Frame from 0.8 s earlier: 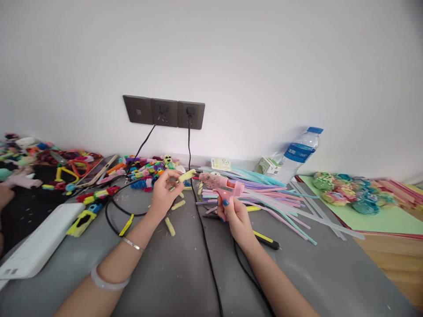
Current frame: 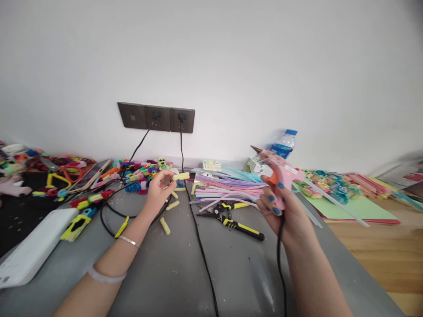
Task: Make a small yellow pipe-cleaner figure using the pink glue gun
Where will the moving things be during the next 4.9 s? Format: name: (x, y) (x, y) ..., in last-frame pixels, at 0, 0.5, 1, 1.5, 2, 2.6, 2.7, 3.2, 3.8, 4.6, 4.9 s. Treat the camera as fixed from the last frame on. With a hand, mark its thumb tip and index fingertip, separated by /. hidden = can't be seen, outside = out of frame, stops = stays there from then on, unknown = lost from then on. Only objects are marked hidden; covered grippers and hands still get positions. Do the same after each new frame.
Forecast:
pink hot glue gun: (280, 173) (329, 243) (315, 237) (306, 240) stops
folded yellow pipe-cleaner piece: (181, 176) (182, 177) (181, 177) (174, 173) (170, 170) (173, 171) (175, 173) (180, 179) stops
folded yellow pipe-cleaner piece: (180, 189) (180, 189) (180, 189) (180, 189) (178, 188) (187, 175) (192, 171) (188, 174) (184, 178) stops
left hand: (176, 182)/(174, 179) (177, 182)/(174, 178) (177, 182)/(173, 178) (172, 178)/(168, 174) (168, 173)/(163, 172) (170, 173)/(166, 172) (173, 175)/(168, 172) (179, 179)/(175, 176) (180, 180)/(176, 177) stops
right hand: (275, 182)/(262, 181) (328, 240)/(323, 250) (317, 231)/(309, 244) (233, 221)/(230, 229) (184, 191)/(180, 190) (193, 179)/(191, 179) (196, 174)/(195, 175) (191, 176)/(190, 177) (187, 179)/(187, 181) stops

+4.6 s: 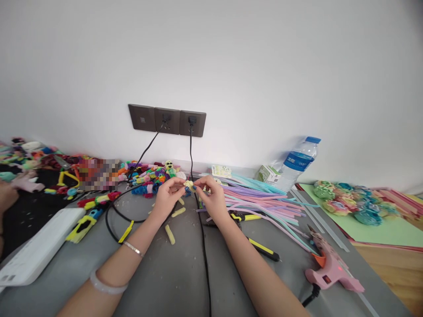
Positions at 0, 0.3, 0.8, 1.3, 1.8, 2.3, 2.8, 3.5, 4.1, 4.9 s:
folded yellow pipe-cleaner piece: (188, 184) (188, 184) (188, 184) (188, 187) (189, 194) (190, 194) (189, 193) (189, 191) (187, 186) (189, 184)
folded yellow pipe-cleaner piece: (190, 184) (191, 184) (191, 185) (191, 187) (191, 194) (192, 194) (191, 194) (191, 191) (189, 188) (190, 186)
left hand: (188, 188)/(185, 185) (188, 187)/(186, 184) (188, 187)/(186, 185) (188, 190)/(186, 187) (188, 197)/(188, 197) (187, 196)/(188, 198) (189, 198)/(189, 196) (188, 194)/(190, 192) (186, 190)/(185, 187) (187, 187)/(182, 185)
right hand: (198, 187)/(194, 187) (198, 186)/(195, 185) (194, 187)/(195, 186) (194, 190)/(194, 188) (197, 197)/(195, 197) (197, 197)/(195, 197) (196, 197)/(195, 196) (195, 194)/(195, 193) (197, 188)/(195, 187) (195, 186)/(194, 181)

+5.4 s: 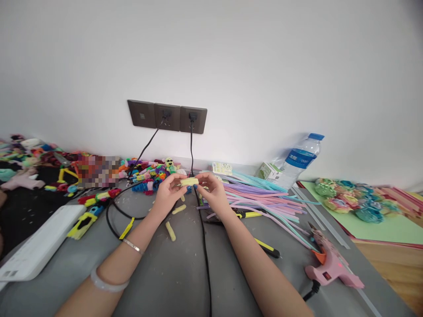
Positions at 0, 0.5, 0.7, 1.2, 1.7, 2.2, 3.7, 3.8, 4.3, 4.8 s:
folded yellow pipe-cleaner piece: (189, 181) (188, 185) (191, 186) (190, 189) (194, 189) (184, 179) (191, 181) stops
folded yellow pipe-cleaner piece: (190, 183) (189, 186) (193, 188) (191, 190) (195, 191) (185, 179) (193, 183) stops
left hand: (188, 186)/(185, 180) (190, 189)/(189, 183) (190, 189)/(189, 182) (194, 193)/(192, 182) (192, 192)/(192, 184) (183, 181)/(180, 176) (186, 184)/(189, 178) stops
right hand: (196, 185)/(196, 179) (195, 185)/(194, 187) (199, 180)/(198, 183) (193, 187)/(193, 188) (225, 168)/(221, 174) (215, 177)/(210, 173) (198, 184)/(196, 179) (198, 184)/(196, 180) stops

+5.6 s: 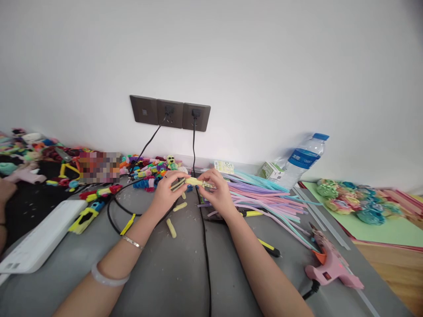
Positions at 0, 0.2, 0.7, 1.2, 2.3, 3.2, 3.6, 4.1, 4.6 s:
pink hot glue gun: (332, 263) (332, 263) (332, 263) (332, 263) (332, 263) (332, 263) (332, 263) (403, 287) (318, 234)
right hand: (201, 185)/(199, 183) (201, 185)/(199, 183) (201, 186)/(199, 184) (201, 185)/(198, 184) (200, 179)/(200, 183) (297, 198)/(288, 196) (328, 274)/(313, 264) (362, 283)/(363, 280) (297, 252)/(286, 248)

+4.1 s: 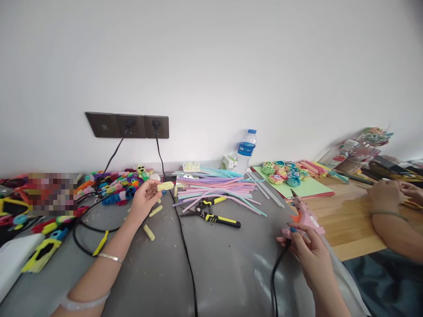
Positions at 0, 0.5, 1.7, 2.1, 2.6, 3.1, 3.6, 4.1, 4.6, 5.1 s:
pink hot glue gun: (304, 220) (252, 200) (197, 205) (197, 205) (199, 205) (201, 203) (206, 199) (202, 203) (199, 204) (202, 202)
folded yellow pipe-cleaner piece: (165, 186) (165, 186) (173, 190) stops
folded yellow pipe-cleaner piece: (166, 187) (166, 188) (173, 191) stops
left hand: (162, 192)/(160, 186) (162, 192)/(160, 186) (167, 196)/(168, 191) stops
right hand: (287, 227)/(291, 226) (244, 217)/(240, 218) (195, 215)/(190, 221) (193, 216)/(191, 223) (194, 215)/(193, 223) (196, 214)/(196, 222) (203, 210)/(196, 214) (197, 215)/(193, 220) (194, 216)/(192, 223) (197, 213)/(196, 222)

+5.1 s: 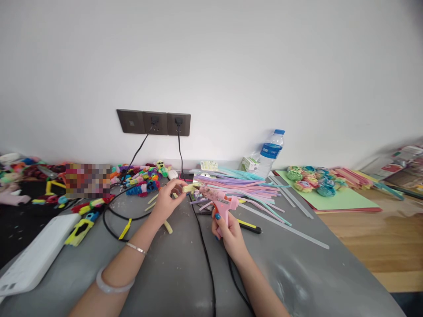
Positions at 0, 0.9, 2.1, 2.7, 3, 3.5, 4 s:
pink hot glue gun: (222, 202) (309, 217) (302, 229) stops
folded yellow pipe-cleaner piece: (190, 188) (189, 186) (173, 175) (180, 177) (187, 186) stops
folded yellow pipe-cleaner piece: (191, 188) (190, 187) (174, 177) (180, 178) (188, 187) stops
folded yellow pipe-cleaner piece: (168, 227) (168, 227) (168, 227) (192, 186) (190, 181) (187, 184) (185, 182)
left hand: (184, 192)/(186, 188) (183, 191)/(184, 185) (172, 182)/(168, 175) (178, 185)/(175, 178) (185, 191)/(184, 184) stops
right hand: (216, 212)/(214, 221) (306, 216)/(292, 222) (180, 227)/(177, 226) (198, 190)/(195, 191) (197, 179)/(194, 180) (195, 182)/(192, 183) (194, 182)/(192, 184)

